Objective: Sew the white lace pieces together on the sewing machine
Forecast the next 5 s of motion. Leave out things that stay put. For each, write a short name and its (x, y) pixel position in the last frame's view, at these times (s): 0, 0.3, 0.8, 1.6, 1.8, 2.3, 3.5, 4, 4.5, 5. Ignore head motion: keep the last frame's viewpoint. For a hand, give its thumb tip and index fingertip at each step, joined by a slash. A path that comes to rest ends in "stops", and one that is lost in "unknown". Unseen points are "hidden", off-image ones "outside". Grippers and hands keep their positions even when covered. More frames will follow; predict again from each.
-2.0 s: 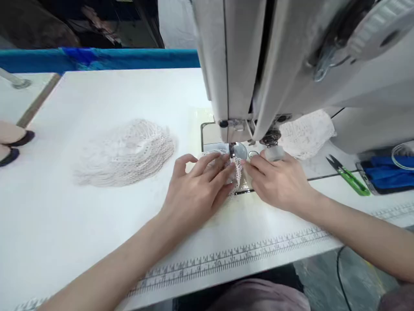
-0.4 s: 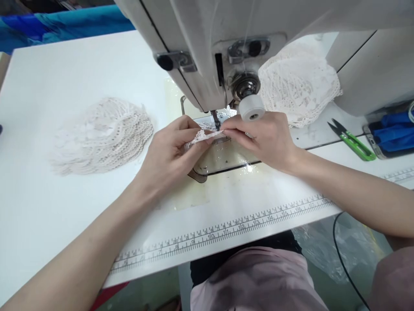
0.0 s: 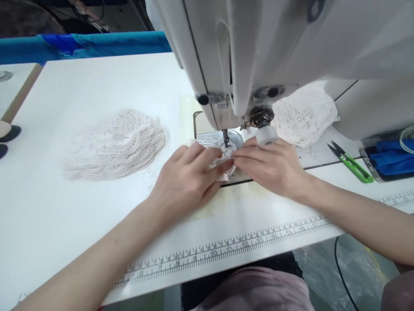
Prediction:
white lace piece: (220, 159) (213, 153) (211, 147) (210, 145) (209, 141) (204, 134) (228, 168) (229, 162) (235, 158) (234, 152)
left hand: (223, 172)/(230, 167) (218, 175)/(232, 165) (217, 165)/(232, 156) (221, 177)/(233, 162) (221, 176)/(232, 160) (225, 172)/(232, 155) (210, 166)/(216, 159) (205, 165)/(230, 158) (211, 171)/(233, 162) (217, 169)/(230, 163)
right hand: (242, 156)/(238, 162) (241, 157)/(238, 165) (243, 150)/(239, 159) (243, 158)/(233, 159) (245, 156)/(234, 158) (244, 152)/(235, 154) (235, 168)/(225, 165) (234, 161)/(238, 155) (241, 153)/(233, 146) (246, 156)/(231, 158)

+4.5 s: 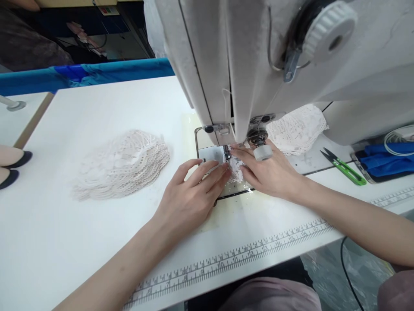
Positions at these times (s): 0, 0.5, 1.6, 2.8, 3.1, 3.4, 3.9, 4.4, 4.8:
white lace piece: (236, 169) (236, 164) (232, 158) (230, 154) (229, 153) (229, 151) (227, 153) (225, 159) (208, 222)
left hand: (215, 183)/(234, 174) (221, 181)/(232, 175) (218, 177)/(230, 170) (211, 172)/(225, 160) (211, 173)/(226, 161) (216, 172)/(227, 159) (220, 172)/(224, 156) (221, 175)/(223, 157) (221, 205)/(214, 201)
right hand: (242, 164)/(234, 158) (247, 167)/(233, 169) (245, 167)/(235, 167) (249, 165)/(233, 164) (249, 166)/(232, 165) (248, 165)/(231, 164) (249, 163)/(234, 160) (248, 161)/(236, 156) (247, 207)/(230, 182)

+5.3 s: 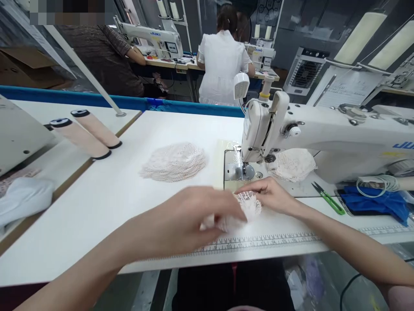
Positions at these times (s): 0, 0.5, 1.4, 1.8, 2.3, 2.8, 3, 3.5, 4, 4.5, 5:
white lace piece: (242, 209) (198, 226) (181, 158) (175, 157) stops
white lace piece: (294, 163) (294, 163) (294, 163) (294, 163) (285, 159) (254, 214) (250, 215) (247, 204) stops
left hand: (224, 224)/(242, 226) (184, 229)/(184, 221) (163, 147)/(165, 139) (205, 170)/(217, 154) (245, 189)/(251, 181) (243, 180)/(236, 196) (246, 197)/(238, 196) (246, 189)/(238, 189) (238, 187)/(237, 190) (240, 186)/(237, 191) (240, 190)/(250, 187)
right hand: (247, 196)/(235, 195) (215, 212)/(199, 220) (210, 157)/(200, 148) (265, 191)/(255, 193) (293, 167)/(289, 168) (248, 195)/(243, 196) (251, 191)/(248, 186) (251, 187)/(248, 187) (252, 191)/(247, 189) (253, 191)/(247, 188) (251, 201)/(253, 205)

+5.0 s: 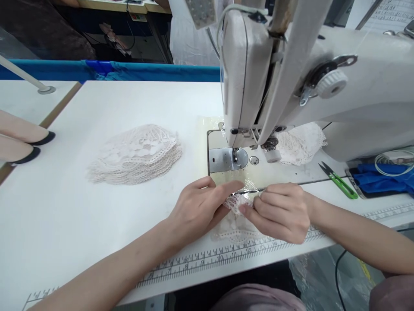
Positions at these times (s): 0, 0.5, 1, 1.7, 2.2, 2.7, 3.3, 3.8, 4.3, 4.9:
white lace piece: (239, 214) (247, 213) (245, 197) (242, 185) (241, 182) (241, 177) (240, 168) (242, 163) (236, 173) (236, 167)
left hand: (227, 193)/(241, 189) (232, 187)/(230, 183) (238, 192)/(247, 182) (239, 187)/(242, 168) (239, 186)/(242, 168) (238, 185)/(240, 168) (231, 186)/(229, 190) (241, 176)/(227, 191) (234, 194)/(242, 188) (231, 187)/(242, 179)
right hand: (244, 207)/(247, 211) (240, 177)/(237, 179) (248, 169)/(247, 171) (244, 172)/(246, 166) (244, 170)/(245, 163) (250, 169)/(246, 166) (256, 175)/(254, 182) (253, 167)/(244, 169) (251, 180)/(247, 186) (250, 173)/(245, 179)

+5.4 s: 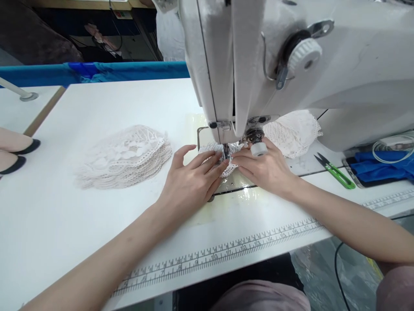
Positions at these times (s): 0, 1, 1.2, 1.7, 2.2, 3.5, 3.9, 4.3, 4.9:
white lace piece: (225, 158) (228, 155) (229, 156) (222, 158) (224, 154) (220, 147) (219, 146) (214, 156) (232, 179)
left hand: (221, 173)/(231, 164) (233, 161)/(224, 165) (227, 161)/(226, 172) (221, 183)/(232, 175) (222, 172)/(230, 166) (223, 169)/(229, 164) (221, 169)/(230, 160) (219, 170)/(215, 169) (230, 182)/(233, 167)
right hand: (241, 160)/(235, 163) (239, 153)/(236, 157) (239, 158)/(234, 162) (241, 169)/(235, 174) (240, 162)/(234, 164) (245, 162)/(237, 162) (245, 162)/(236, 162) (248, 160)/(236, 164) (243, 164)/(235, 162)

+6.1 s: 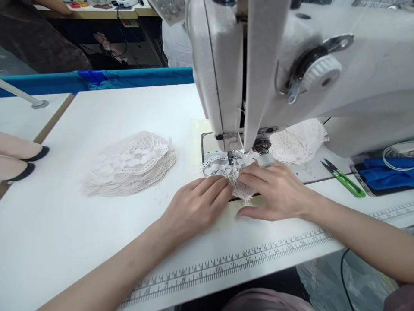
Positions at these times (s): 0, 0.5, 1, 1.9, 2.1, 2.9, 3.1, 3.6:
white lace piece: (232, 173) (233, 176) (232, 170) (229, 161) (228, 159) (222, 151) (220, 149) (206, 170)
left hand: (226, 194)/(231, 189) (227, 195)/(235, 182) (226, 189)/(235, 176) (232, 190)/(235, 177) (233, 190)/(234, 174) (231, 183)/(233, 164) (228, 180)/(227, 159) (244, 239)/(231, 218)
right hand: (235, 212)/(240, 182) (250, 182)/(241, 187) (246, 178)/(237, 180) (246, 176)/(237, 176) (244, 176)/(237, 174) (239, 174)/(242, 171) (240, 175)/(240, 169) (238, 199)/(224, 200)

